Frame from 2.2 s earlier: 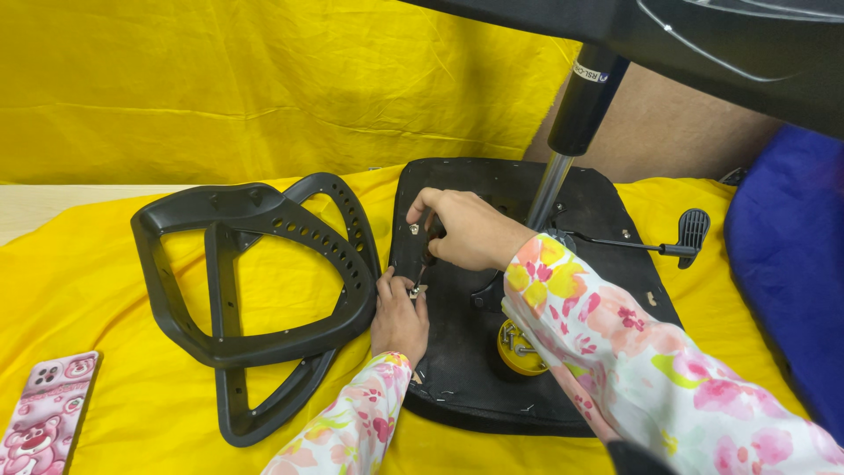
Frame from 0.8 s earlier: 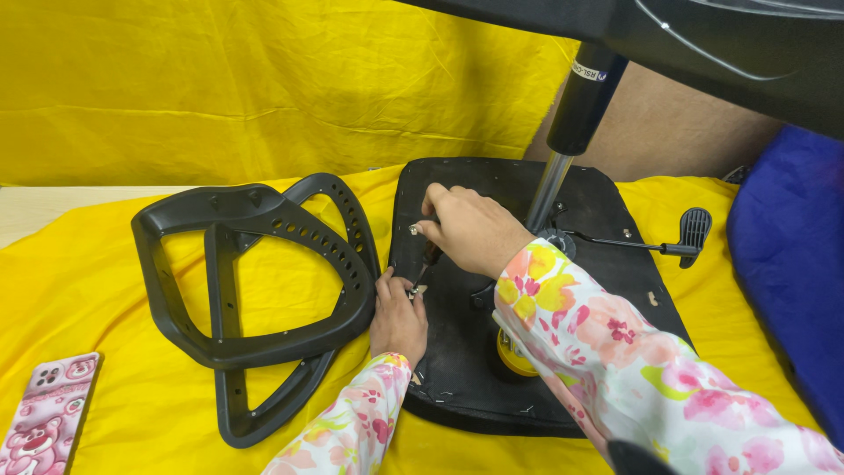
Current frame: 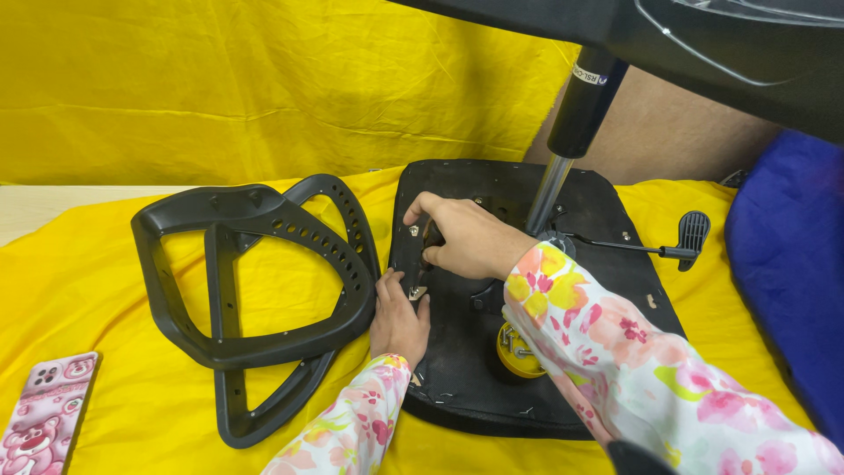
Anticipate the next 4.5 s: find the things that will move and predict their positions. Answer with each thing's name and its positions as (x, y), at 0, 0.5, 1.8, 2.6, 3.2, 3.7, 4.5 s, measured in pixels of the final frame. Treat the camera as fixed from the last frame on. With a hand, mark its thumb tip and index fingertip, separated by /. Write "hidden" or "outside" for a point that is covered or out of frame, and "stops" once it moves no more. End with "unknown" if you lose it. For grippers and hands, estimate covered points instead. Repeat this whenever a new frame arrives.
right hand: (425, 256)/(413, 219) (432, 256)/(415, 227) (420, 231)/(435, 214) (429, 253)/(417, 229) (426, 252)/(412, 225) (427, 254)/(411, 224) (418, 236)/(436, 211)

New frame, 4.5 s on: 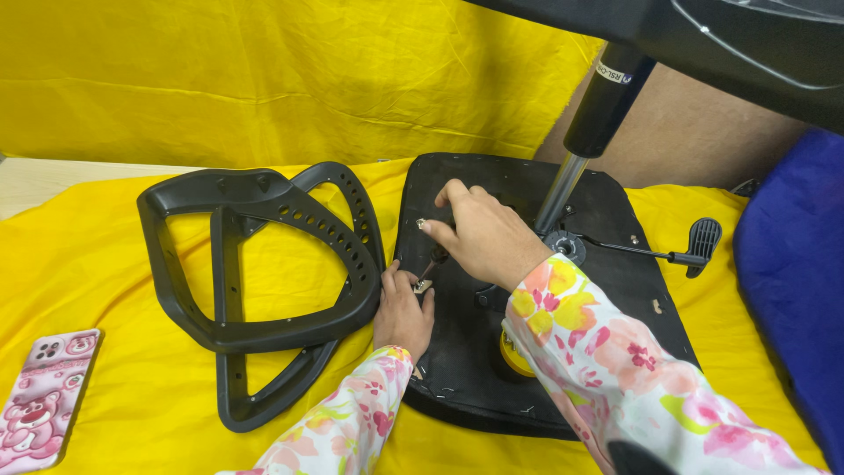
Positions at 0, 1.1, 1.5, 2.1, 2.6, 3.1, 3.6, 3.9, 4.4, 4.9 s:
screwdriver with dark red and black handle: (438, 256) (436, 257) (435, 247) (436, 244) (437, 245) (437, 246) (437, 246) (437, 257) (439, 238) (439, 247)
right hand: (430, 229)/(449, 205) (427, 238)/(439, 207) (434, 251)/(419, 219) (431, 251)/(422, 216) (435, 239)/(424, 207) (439, 248)/(424, 211) (434, 245)/(421, 207) (422, 238)/(440, 197) (423, 244)/(427, 205) (438, 241)/(423, 211)

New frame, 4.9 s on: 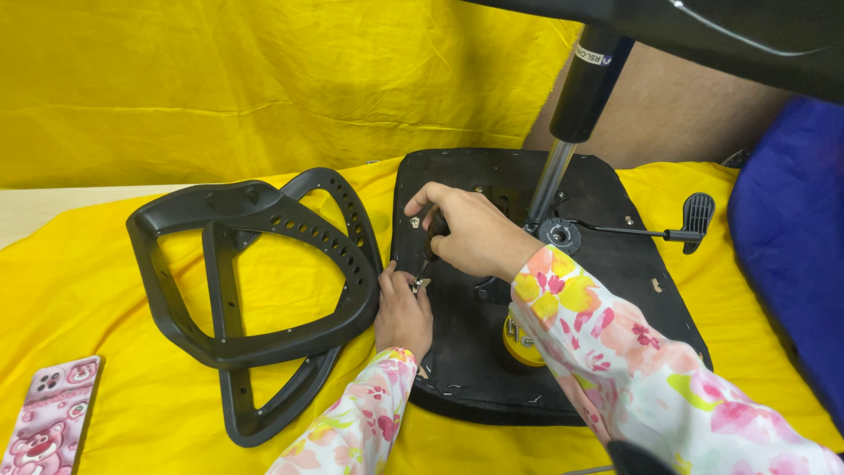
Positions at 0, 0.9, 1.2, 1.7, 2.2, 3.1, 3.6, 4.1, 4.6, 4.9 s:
screwdriver with dark red and black handle: (433, 247) (432, 246) (435, 251) (432, 254) (427, 257) (422, 245) (428, 253) (483, 250) (497, 309) (516, 299)
silver screw: (415, 285) (415, 287) (415, 283) (415, 285) (414, 286) (414, 287) (416, 289) (426, 254) (457, 262) (462, 262)
left hand: (423, 288)/(410, 280) (423, 287)/(410, 278) (424, 286)/(411, 278) (423, 286)/(410, 278) (423, 287)/(409, 280) (424, 289)/(409, 282) (426, 288)/(409, 281) (423, 288)/(406, 283) (424, 285)/(410, 271) (452, 283)/(440, 250)
right hand: (431, 241)/(414, 211) (434, 251)/(417, 223) (426, 220)/(445, 205) (419, 225)/(440, 194) (413, 239)/(425, 195) (418, 258)/(401, 224) (422, 249)/(417, 225) (503, 243)/(501, 240) (513, 320)/(513, 309) (541, 319)/(522, 301)

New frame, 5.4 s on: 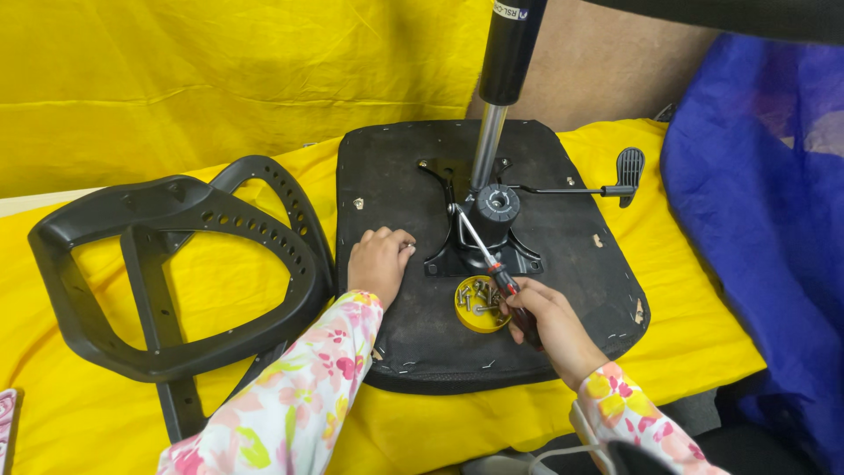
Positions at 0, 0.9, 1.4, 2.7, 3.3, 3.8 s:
screwdriver with dark red and black handle: (497, 270) (471, 245) (392, 175) (366, 165) stops
left hand: (413, 249)/(411, 243) (414, 269)/(398, 246) (393, 279)/(356, 245) (399, 253)/(354, 220) stops
right hand: (515, 295)/(502, 303) (478, 267)/(475, 259) (393, 171)/(401, 146) (365, 161)/(368, 142) stops

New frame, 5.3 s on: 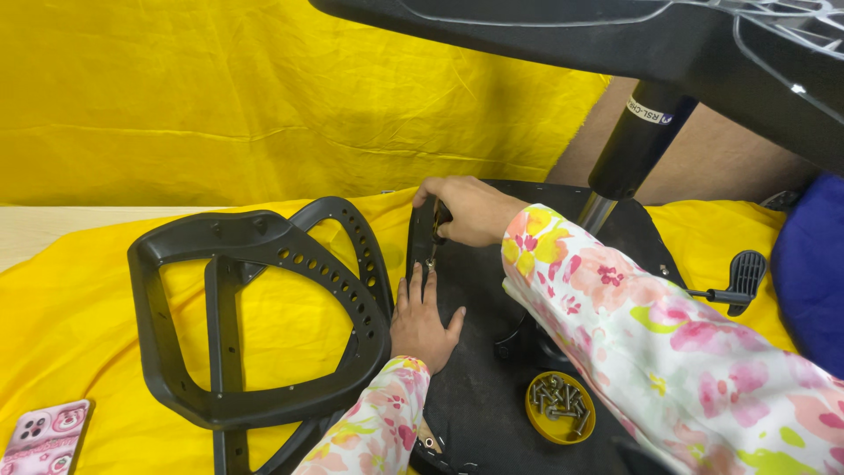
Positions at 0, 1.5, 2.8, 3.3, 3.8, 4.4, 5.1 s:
right hand: (438, 232)/(420, 202) (443, 206)/(449, 197) (440, 234)/(427, 207) (440, 238)/(421, 217) (439, 224)/(432, 212) (442, 234)/(420, 211) (431, 223)/(435, 192)

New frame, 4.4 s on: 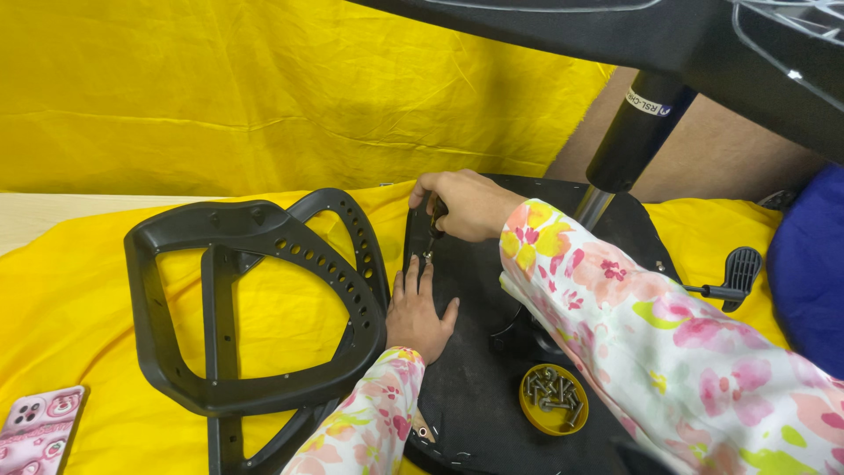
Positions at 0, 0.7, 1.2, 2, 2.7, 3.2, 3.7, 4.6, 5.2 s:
right hand: (441, 226)/(419, 203) (430, 215)/(434, 184) (441, 224)/(429, 195) (433, 205)/(446, 181) (443, 210)/(446, 195) (439, 210)/(446, 204) (439, 208)/(445, 197) (430, 218)/(436, 182) (441, 203)/(457, 187)

